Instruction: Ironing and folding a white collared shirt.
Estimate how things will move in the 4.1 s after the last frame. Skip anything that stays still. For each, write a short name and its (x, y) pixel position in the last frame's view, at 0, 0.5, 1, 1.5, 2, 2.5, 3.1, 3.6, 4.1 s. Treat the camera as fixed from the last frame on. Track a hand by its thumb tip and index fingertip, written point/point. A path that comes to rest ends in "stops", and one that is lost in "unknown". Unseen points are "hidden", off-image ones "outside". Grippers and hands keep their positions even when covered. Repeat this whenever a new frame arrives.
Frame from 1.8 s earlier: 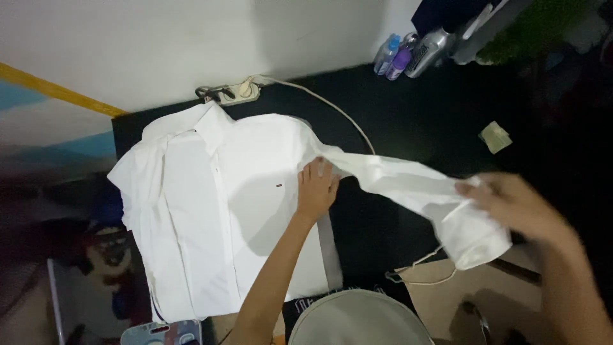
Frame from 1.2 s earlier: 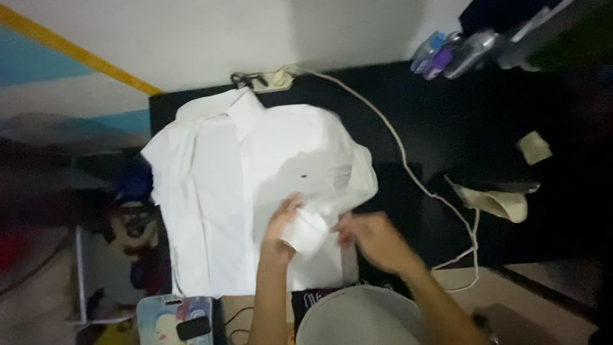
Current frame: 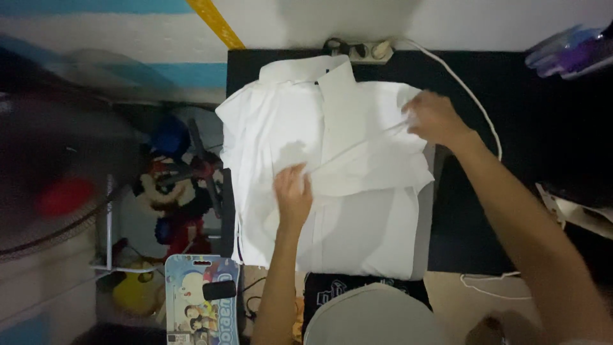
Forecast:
white collared shirt: (324, 171) (341, 163) (336, 163) (334, 166) (337, 166) (334, 164) (341, 162) (334, 160) (333, 163)
left hand: (307, 178)/(302, 166) (364, 157)/(362, 157) (342, 158)/(334, 159) (316, 186)/(310, 186) (346, 161)/(345, 150) (423, 117)/(415, 125) (429, 134)/(414, 112) (364, 168)/(360, 158) (344, 182)/(345, 166)
right hand: (412, 131)/(408, 112) (400, 179)/(391, 184) (365, 181)/(364, 188) (351, 194)/(347, 194) (406, 186)/(396, 183) (449, 171)/(428, 165) (443, 162)/(433, 154) (412, 169)/(409, 164) (403, 171)/(400, 167)

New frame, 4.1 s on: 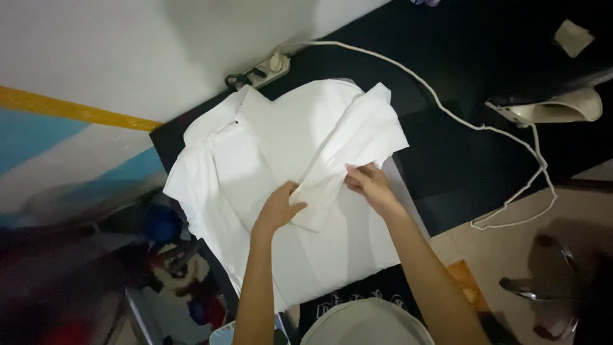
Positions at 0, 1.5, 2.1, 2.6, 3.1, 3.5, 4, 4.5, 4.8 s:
left hand: (304, 204)/(299, 188) (306, 179)/(310, 186) (303, 181)/(308, 185) (305, 203)/(296, 204) (279, 205)/(284, 197) (314, 218)/(310, 214) (305, 223)/(309, 214) (289, 201)/(289, 192) (307, 198)/(305, 205)
right hand: (350, 168)/(349, 163) (363, 163)/(367, 174) (311, 213)/(319, 203) (324, 211)/(325, 204) (342, 222)/(340, 204) (328, 216)/(331, 204) (326, 227)/(323, 216) (334, 209)/(338, 201) (312, 217)/(319, 217)

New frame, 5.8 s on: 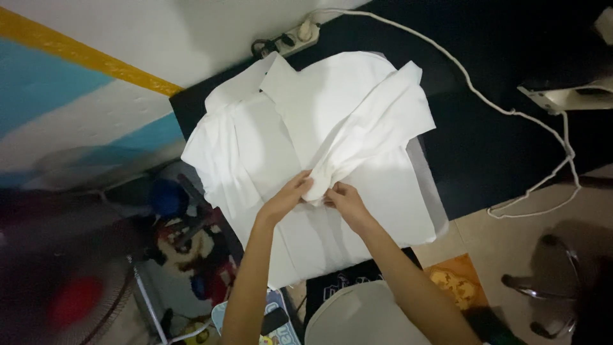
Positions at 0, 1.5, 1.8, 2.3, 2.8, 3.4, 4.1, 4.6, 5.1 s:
cream corded clothes iron: (572, 94) (572, 94) (572, 94) (572, 94) (572, 94) (572, 94) (572, 94) (572, 94) (588, 97)
left hand: (311, 179)/(312, 172) (293, 171)/(289, 156) (297, 152)/(293, 155) (298, 156)/(293, 164) (299, 159)/(293, 164) (301, 148)/(298, 152) (337, 154)/(318, 135) stops
right hand: (325, 190)/(325, 194) (381, 150)/(385, 162) (414, 79)/(417, 66) (405, 64)/(412, 64) (394, 66)/(404, 55) (360, 164)/(357, 162) (354, 133)/(357, 104) (547, 151)/(556, 149) (579, 110)/(603, 93)

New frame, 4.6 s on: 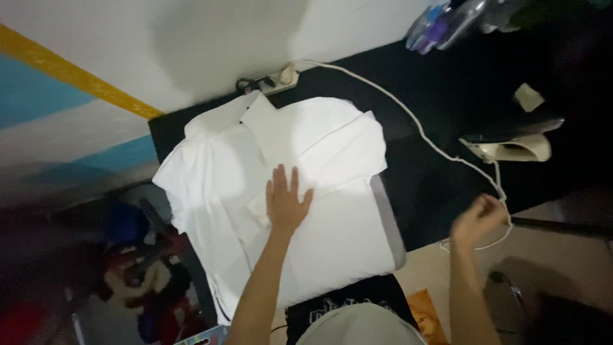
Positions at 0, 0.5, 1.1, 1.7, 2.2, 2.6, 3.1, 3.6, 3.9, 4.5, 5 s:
cream corded clothes iron: (510, 144) (517, 160) (483, 148) (322, 196) (318, 209) (314, 190) (319, 193) (323, 196) (316, 176) (320, 172) (306, 189)
left hand: (310, 190)/(293, 168) (311, 190)/(295, 171) (302, 196)/(297, 180) (290, 202)/(277, 182) (287, 204)/(273, 184) (288, 204)/(273, 183) (284, 204)/(272, 183) stops
right hand: (481, 200)/(488, 198) (505, 168)/(521, 156) (483, 146)/(502, 136) (317, 196)/(328, 182) (316, 197)/(334, 201) (312, 177)/(331, 176) (318, 178)/(337, 180) (325, 183)/(344, 184) (317, 158)/(337, 165) (321, 154)/(341, 161) (306, 181)/(320, 170)

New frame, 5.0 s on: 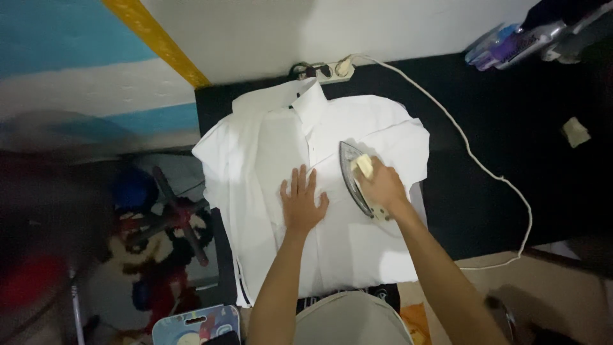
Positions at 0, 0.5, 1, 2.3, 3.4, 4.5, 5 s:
white collared shirt: (312, 192) (317, 190) (321, 189) (316, 188) (314, 186) (316, 186) (322, 184)
cream corded clothes iron: (362, 180) (359, 202) (356, 205) (356, 206) (355, 185) (359, 181) (359, 148)
left hand: (322, 194)/(312, 171) (319, 190)/(308, 173) (302, 184)/(288, 177) (295, 188)/(291, 183) stops
right hand: (357, 172)/(369, 163) (358, 204)/(367, 184) (351, 206)/(361, 189) (349, 196)/(364, 197) (348, 175)/(363, 175) (357, 182)/(357, 165) (363, 159)/(345, 150)

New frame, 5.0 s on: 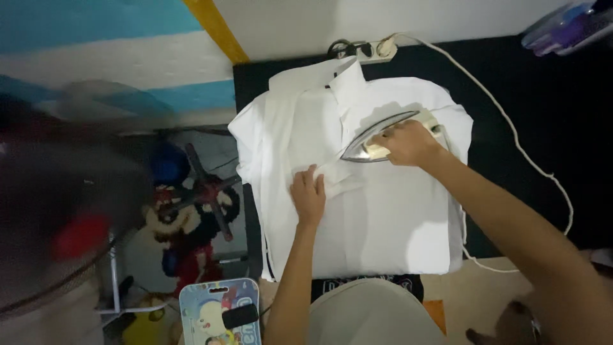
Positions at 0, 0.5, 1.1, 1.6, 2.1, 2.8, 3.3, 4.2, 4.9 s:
cream corded clothes iron: (391, 139) (382, 144) (402, 163) (371, 185) (380, 184) (406, 199) (392, 153) (391, 187) (320, 201)
left hand: (321, 176)/(315, 167) (315, 176)/(312, 168) (314, 177)/(311, 171) (305, 184)/(305, 196) (309, 182)/(310, 189) (308, 181)/(308, 187) (306, 181)/(305, 191) (304, 191)/(293, 183) (285, 216)/(281, 212)
right hand: (393, 150)/(376, 140) (382, 154)/(367, 139) (408, 179)/(394, 161) (373, 196)/(362, 180) (378, 193)/(371, 175) (401, 196)/(415, 191) (388, 140)/(405, 144) (384, 177)/(400, 179) (310, 200)/(326, 185)

